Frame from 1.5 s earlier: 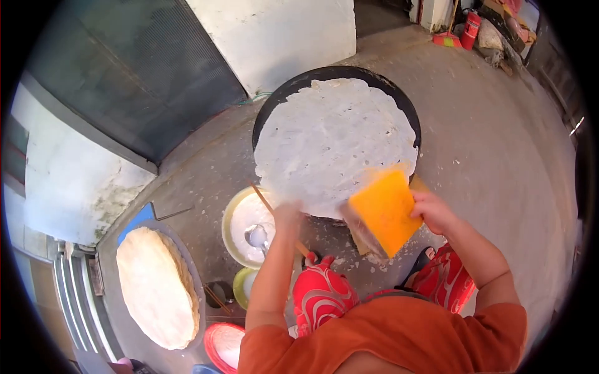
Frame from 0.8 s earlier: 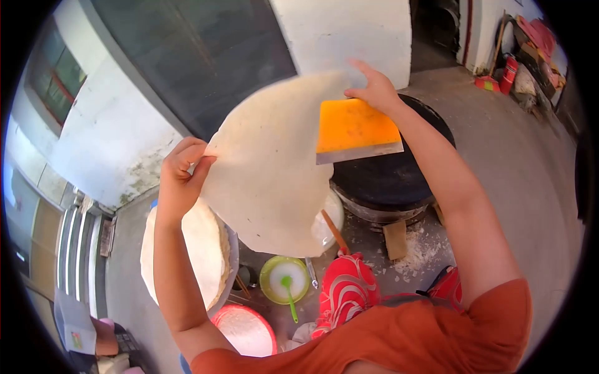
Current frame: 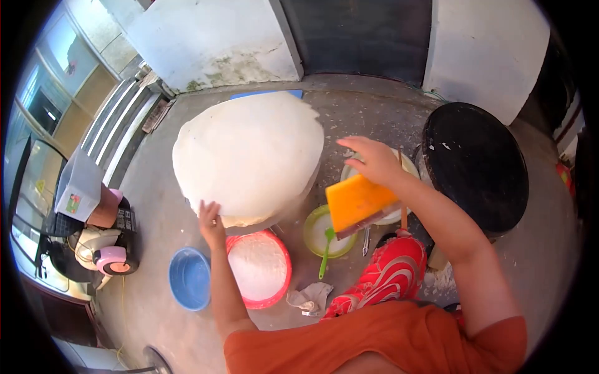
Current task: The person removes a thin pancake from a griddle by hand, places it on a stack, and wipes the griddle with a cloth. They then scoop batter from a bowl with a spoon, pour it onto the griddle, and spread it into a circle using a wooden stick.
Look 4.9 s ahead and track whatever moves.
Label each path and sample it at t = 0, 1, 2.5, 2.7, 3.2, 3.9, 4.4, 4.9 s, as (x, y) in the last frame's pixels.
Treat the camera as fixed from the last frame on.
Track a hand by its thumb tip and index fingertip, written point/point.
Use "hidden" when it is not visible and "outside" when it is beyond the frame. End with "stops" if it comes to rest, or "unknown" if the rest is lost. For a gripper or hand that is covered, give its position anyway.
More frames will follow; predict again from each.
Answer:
orange scraper: (361, 203) (454, 194) (278, 168) stops
small white pancake scrap: (446, 147) (446, 147) (446, 147) (446, 147) (445, 146) (414, 167) (460, 183) hidden
left hand: (214, 215)/(216, 206) (252, 202)/(238, 192) (275, 190)/(278, 186) (321, 205)/(326, 202) (399, 170)/(407, 169) (407, 155)/(414, 154) (446, 141)/(471, 157) (497, 184)/(531, 211)
right hand: (352, 159)/(344, 142) (462, 186)/(450, 195) (441, 262)/(441, 263) (447, 245)/(446, 242) (458, 154)/(453, 151) (434, 154)/(429, 151) (449, 246)/(446, 240) (440, 258)/(454, 252)

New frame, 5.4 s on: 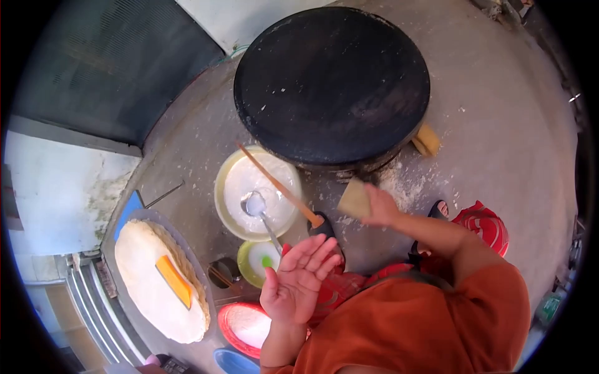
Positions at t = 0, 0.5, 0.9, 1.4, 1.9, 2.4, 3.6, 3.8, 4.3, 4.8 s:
tan folded cloth: (356, 200) (340, 108) (294, 40) (312, 74) (264, 32) (350, 3) (241, 99) (318, 163) (353, 47) (341, 61)
left hand: (265, 268)/(313, 238) (305, 218)/(342, 205) (278, 204)/(301, 191) (281, 185)/(301, 176) (277, 177)/(295, 171) (271, 174)/(287, 168) (290, 207)/(306, 196) (301, 210)/(319, 199) (304, 188)/(321, 182) (314, 209)/(332, 200)
right hand: (367, 214)/(374, 183) (368, 118)/(348, 96) (318, 48)/(318, 44) (344, 80)/(331, 70) (283, 42)/(284, 38) (348, 5)/(351, 2) (260, 98)/(250, 99) (343, 160)/(320, 165) (368, 44)/(358, 38) (364, 65)/(347, 60)

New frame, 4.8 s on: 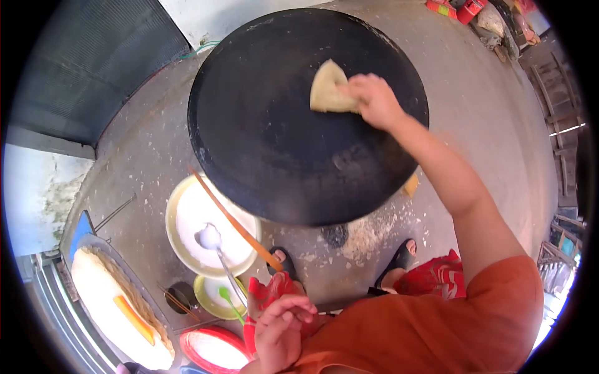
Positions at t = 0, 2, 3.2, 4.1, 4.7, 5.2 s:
tan folded cloth: (331, 90) (352, 230) stops
long wooden stick: (235, 223) (288, 244) (306, 237) (305, 247) (298, 243) (301, 244)
metal ladle: (221, 256) (211, 254) (199, 251) (208, 289) (235, 270) (181, 249)
left hand: (284, 315)/(304, 300) (227, 278)/(226, 277) (211, 276)/(216, 275) (198, 319)/(191, 305) (229, 278)/(241, 276) (193, 273)/(193, 271)
right hand: (360, 101)/(341, 91) (364, 303)/(359, 300) (394, 302)/(391, 299) (383, 304)/(382, 298) (376, 302)/(374, 295) (375, 301)/(374, 293)

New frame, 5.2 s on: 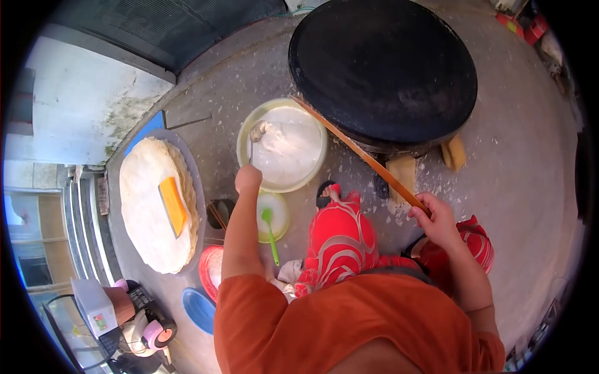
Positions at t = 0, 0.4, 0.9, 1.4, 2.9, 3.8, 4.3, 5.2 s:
long wooden stick: (361, 152) (361, 154) (364, 151) (362, 151) (367, 160) (373, 159) (371, 159) (361, 164)
metal ladle: (252, 148) (274, 164) (271, 126) (288, 162) (273, 180) (284, 185) (272, 152) (267, 185)
left hand: (254, 170)/(253, 172) (264, 192)/(263, 193) (277, 146)/(275, 147) (269, 195)/(268, 177) (267, 199)/(274, 201) (279, 197)/(283, 203) (272, 175)/(277, 178) (247, 218)/(248, 201)
right hand: (414, 210)/(414, 204) (415, 212)/(414, 205) (416, 209)/(416, 204) (415, 210)/(413, 204) (426, 222)/(424, 216) (426, 220)/(426, 212) (422, 218)/(422, 210) (415, 217)/(417, 209)

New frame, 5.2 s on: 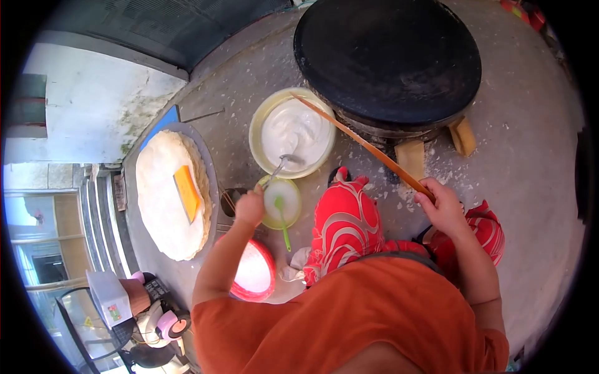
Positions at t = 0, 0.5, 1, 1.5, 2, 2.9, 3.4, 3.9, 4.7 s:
long wooden stick: (363, 143) (361, 142) (361, 141) (364, 145) (363, 145) (365, 151) (363, 149) (327, 151) (282, 190)
metal ladle: (277, 170) (298, 157) (270, 142) (288, 132) (297, 145) (294, 153) (278, 157) (287, 171) (278, 170)
left hand: (258, 202)/(258, 186) (288, 170)/(299, 167) (272, 169)/(276, 171) (291, 159)/(289, 160) (295, 171)/(294, 170) (285, 181)/(285, 179) (277, 186)/(277, 187) (292, 185)/(306, 184) (292, 228)/(296, 230)
right hand: (419, 196)/(420, 188) (415, 192)/(417, 185) (415, 192)/(417, 184) (417, 196)/(418, 189) (419, 197)/(421, 191) (421, 198)/(419, 192) (417, 193)/(416, 188) (387, 182)/(387, 172) (300, 180)/(298, 179)

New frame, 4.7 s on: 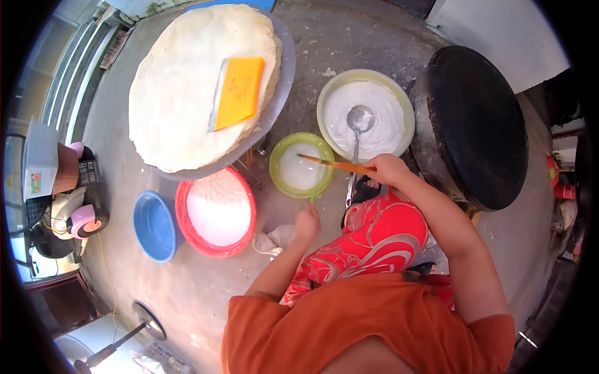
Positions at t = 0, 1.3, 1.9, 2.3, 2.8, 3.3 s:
long wooden stick: (344, 166) (441, 177) (463, 182) (465, 181) (461, 181) (458, 185)
metal ladle: (356, 146) (359, 131) (364, 157) (389, 126) (386, 151) (360, 151)
green plastic spoon: (312, 196) (326, 210) stops
left hand: (314, 206)/(312, 209) (347, 154)/(343, 155) (350, 163)/(353, 171) (376, 141)/(377, 147) (349, 166)/(360, 149) (336, 172)/(332, 170)
right hand: (373, 171)/(367, 168) (462, 240)/(462, 224) (472, 249)/(477, 233) (474, 250)/(479, 235) (471, 247)/(476, 232) (470, 247)/(474, 233)

